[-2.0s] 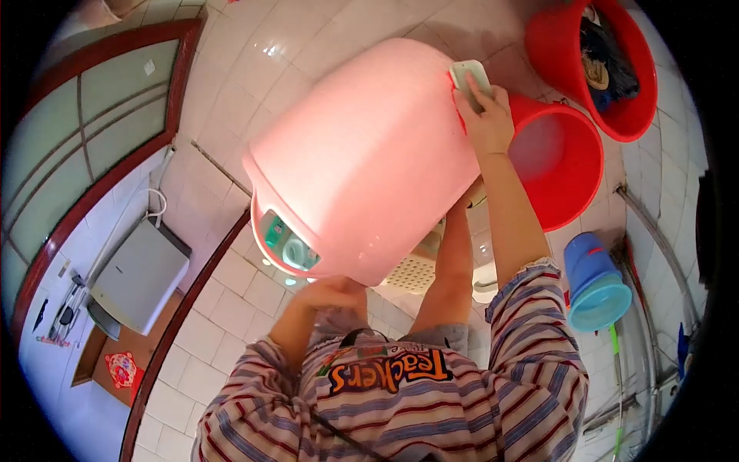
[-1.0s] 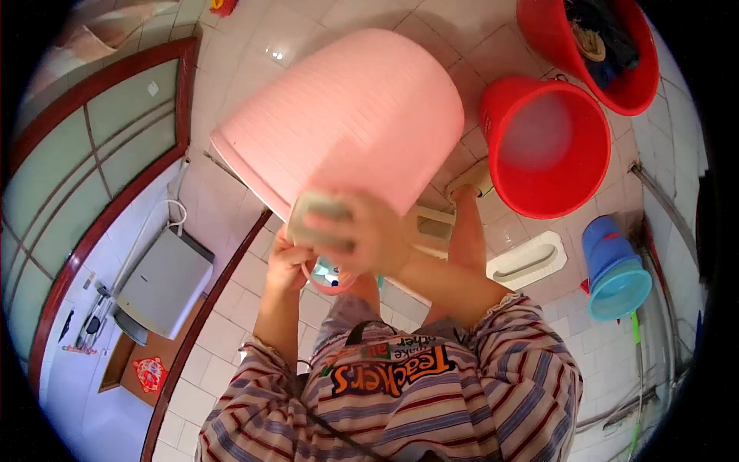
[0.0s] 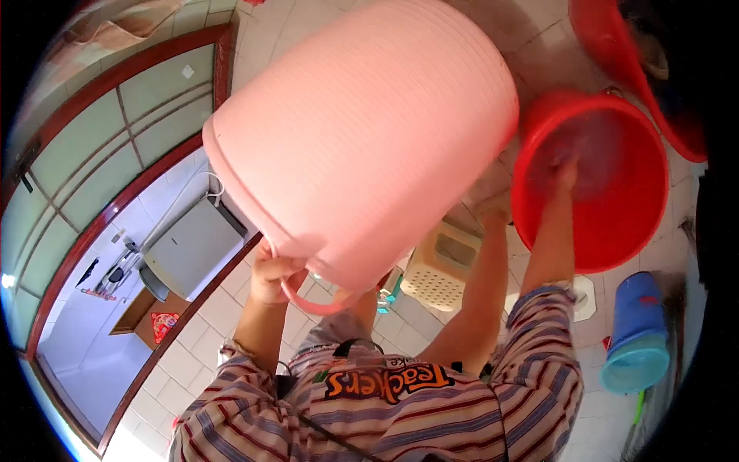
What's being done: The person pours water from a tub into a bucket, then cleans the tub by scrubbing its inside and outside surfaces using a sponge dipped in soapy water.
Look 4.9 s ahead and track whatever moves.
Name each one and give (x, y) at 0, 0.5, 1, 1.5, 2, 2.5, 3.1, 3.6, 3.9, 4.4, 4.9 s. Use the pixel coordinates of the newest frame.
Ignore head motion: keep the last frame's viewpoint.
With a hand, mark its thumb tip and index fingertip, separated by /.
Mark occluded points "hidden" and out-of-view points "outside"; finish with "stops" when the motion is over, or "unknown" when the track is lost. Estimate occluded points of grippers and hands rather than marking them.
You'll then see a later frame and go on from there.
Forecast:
pink plastic tub: (360, 141) (356, 145) (348, 143) (339, 149) (356, 146) (359, 161) (376, 160) (351, 183) (347, 128) (394, 86) (346, 147)
scrub brush with red bristles: (562, 166) (315, 193) (265, 220) (265, 216) (275, 199) (275, 199) (274, 219) (514, 98) (594, 156) (577, 160) (418, 100)
left hand: (294, 266)/(302, 218) (331, 270)/(321, 224) (324, 266)/(320, 237) (294, 234)/(302, 214) (330, 264)/(331, 240) (343, 275)/(344, 252) (360, 285)/(363, 269) (267, 215)/(279, 196) (264, 207)/(272, 185) (324, 196)/(324, 176) (333, 254)/(337, 240)
right hand: (572, 150)/(564, 145) (320, 215)/(301, 189) (265, 238)/(256, 214) (269, 232)/(255, 210) (277, 219)/(266, 195) (275, 213)/(264, 187) (277, 236)/(257, 218) (500, 112)/(519, 87) (578, 152)/(599, 147) (575, 157)/(582, 146) (403, 152)/(411, 126)

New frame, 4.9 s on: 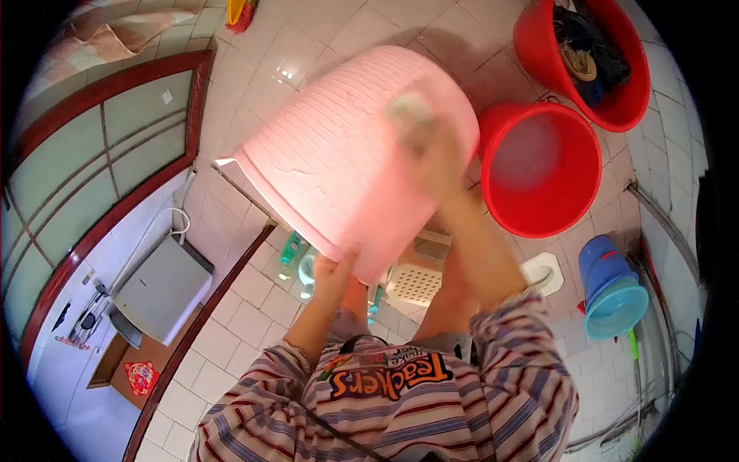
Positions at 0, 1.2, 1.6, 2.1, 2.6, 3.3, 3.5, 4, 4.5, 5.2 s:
pink plastic tub: (358, 157) (364, 184) (357, 161) (358, 155) (361, 154) (355, 160) (362, 159) (371, 149) (371, 158) (355, 177)
scrub brush with red bristles: (413, 119) (459, 107) (358, 174) (345, 182) (327, 213) (456, 78) (496, 127) (506, 159) (338, 196) (448, 79)
left hand: (355, 247)/(355, 236) (349, 258)/(356, 248) (325, 245)/(330, 220) (338, 247)/(335, 220) (347, 256)/(341, 226) (342, 257)/(339, 233) (338, 256)/(331, 231) (310, 220)/(306, 202) (354, 247)/(345, 219) (367, 262)/(363, 245)
right hand: (405, 158)/(406, 139) (447, 117)/(459, 98) (357, 195)/(351, 174) (347, 200)/(350, 180) (337, 215)/(334, 188) (444, 92)/(454, 73) (489, 139)/(507, 112) (516, 149)/(508, 147) (342, 210)/(329, 185) (439, 87)/(450, 72)

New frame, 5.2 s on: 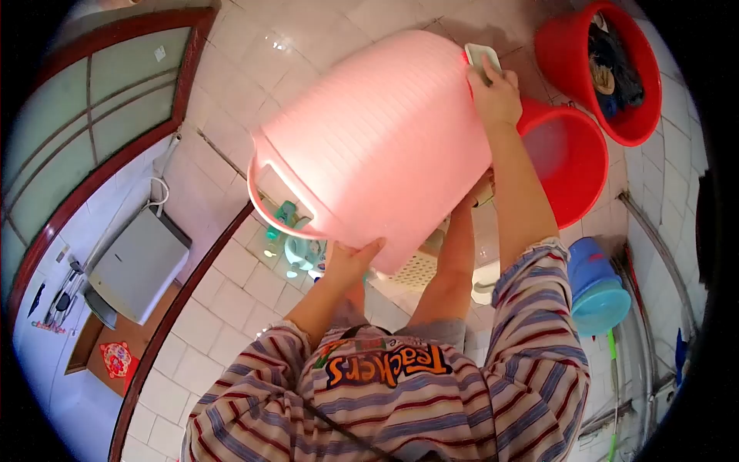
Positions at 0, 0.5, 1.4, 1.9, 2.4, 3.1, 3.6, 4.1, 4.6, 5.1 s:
pink plastic tub: (374, 150) (375, 153) (378, 168) (381, 155) (379, 135) (368, 149) (361, 149) (370, 150) (376, 148) (383, 160)
scrub brush with red bristles: (483, 66) (471, 66) (412, 112) (528, 116) (507, 156) (316, 85) (317, 98) (311, 124) (275, 183) (395, 180)
left hand: (380, 243)/(377, 224) (380, 252)/(377, 231) (351, 266)/(350, 246) (344, 244)/(333, 211) (314, 213)/(298, 187) (348, 249)/(349, 210) (352, 245)/(357, 214) (348, 243)/(352, 212) (346, 232)/(347, 204) (310, 258)/(337, 202)
right hand: (474, 72)/(485, 59) (458, 73)/(470, 57) (404, 130)/(405, 100) (509, 120)/(535, 102) (511, 139)/(505, 138) (314, 120)/(307, 87) (309, 124)/(321, 93) (301, 145)/(319, 110) (268, 210)/(269, 169) (378, 202)/(384, 168)

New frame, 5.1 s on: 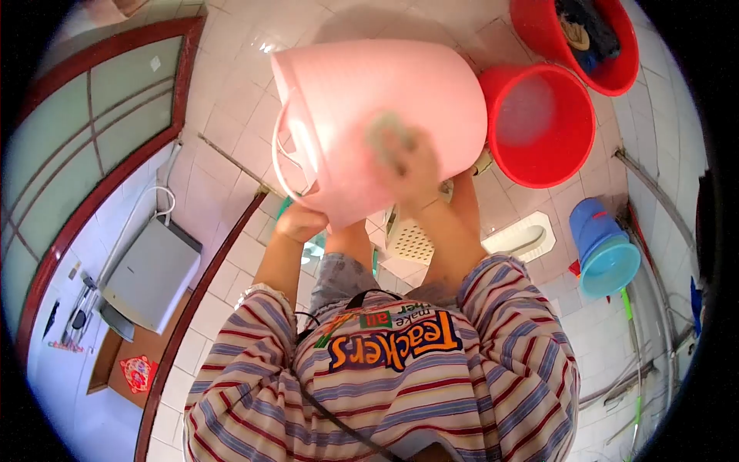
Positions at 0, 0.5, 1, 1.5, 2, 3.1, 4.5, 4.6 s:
pink plastic tub: (376, 125) (381, 129) (377, 131) (367, 94) (356, 106) (334, 110) (405, 82) (396, 81)
scrub brush with red bristles: (390, 141) (412, 142) (443, 113) (524, 128) (445, 108) (451, 92) (451, 98) (372, 116)
left hand: (319, 219)/(339, 170) (306, 127)/(305, 106) (292, 157)/(291, 130) (297, 168)/(292, 145) (289, 147)/(270, 146) (268, 154)/(261, 150) (373, 128)/(367, 112) (362, 154)/(355, 133)
right hand: (377, 163)/(378, 131) (404, 160)/(410, 133) (431, 120)/(444, 98) (512, 121)/(526, 125) (439, 128)/(446, 98) (433, 104)/(449, 87) (442, 125)/(453, 89) (374, 143)/(368, 105)

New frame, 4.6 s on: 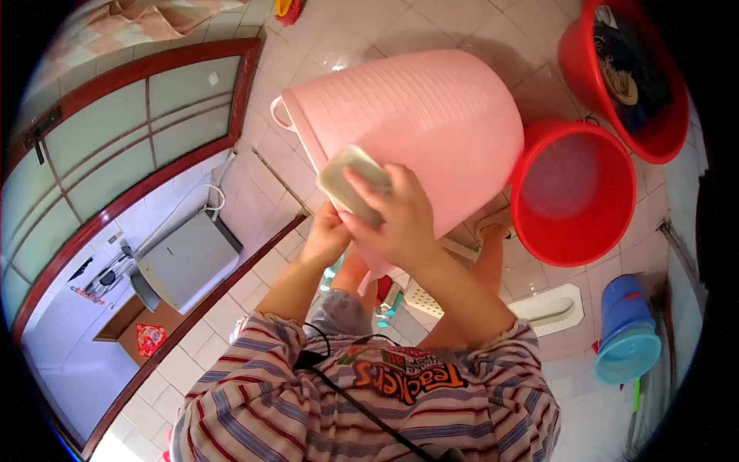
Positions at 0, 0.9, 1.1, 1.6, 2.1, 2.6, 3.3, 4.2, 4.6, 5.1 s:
pink plastic tub: (406, 141) (382, 181) (376, 181) (370, 153) (375, 134) (373, 145) (376, 152) (368, 151) (380, 159) (378, 159)
scrub brush with red bristles: (356, 185) (341, 162) (383, 124) (319, 170) (346, 140) (400, 108) (348, 162) (310, 190) (285, 147) (278, 138)
left hand: (361, 213)/(360, 191) (382, 268)/(387, 259) (381, 278)/(386, 262) (334, 196)/(332, 159) (366, 236)/(370, 209) (333, 205)/(340, 186) (337, 226)/(338, 202) (338, 225)/(341, 204) (354, 243)/(358, 225) (359, 250)/(364, 233)
right hand: (356, 211)/(352, 175) (343, 188)/(335, 156) (378, 149)/(378, 121) (328, 185)/(326, 150) (349, 167)/(338, 135) (393, 137)/(390, 105) (352, 183)/(347, 155) (314, 212)/(303, 185) (289, 166)/(284, 144) (270, 149)/(283, 130)

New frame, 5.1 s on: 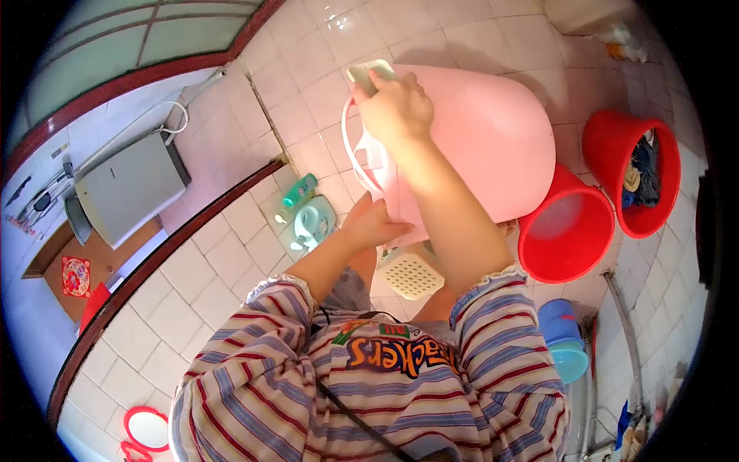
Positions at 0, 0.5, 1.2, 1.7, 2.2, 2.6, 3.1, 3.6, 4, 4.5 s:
pink plastic tub: (456, 148) (452, 148) (446, 157) (440, 160) (437, 154) (433, 154) (444, 162) (446, 165) (450, 157) (443, 142)
scrub brush with red bristles: (372, 80) (364, 86) (373, 85) (376, 79) (386, 105) (352, 165) (500, 133) (525, 154) (491, 156) (477, 125)
left hand: (407, 228)/(414, 212) (414, 234)/(414, 211) (410, 241)/(411, 221) (415, 254)/(423, 233) (409, 248)/(413, 228) (392, 219)/(398, 186) (412, 246)/(418, 221) (321, 135)/(388, 146) (419, 174)/(427, 152) (402, 228)/(417, 208)
right hand: (362, 88)/(377, 74) (346, 94)/(363, 82) (362, 92)/(380, 91) (364, 81)/(376, 78) (373, 119)/(385, 99) (347, 189)/(351, 157) (483, 150)/(493, 134) (512, 159)/(526, 145) (474, 172)/(491, 149) (458, 144)/(475, 120)

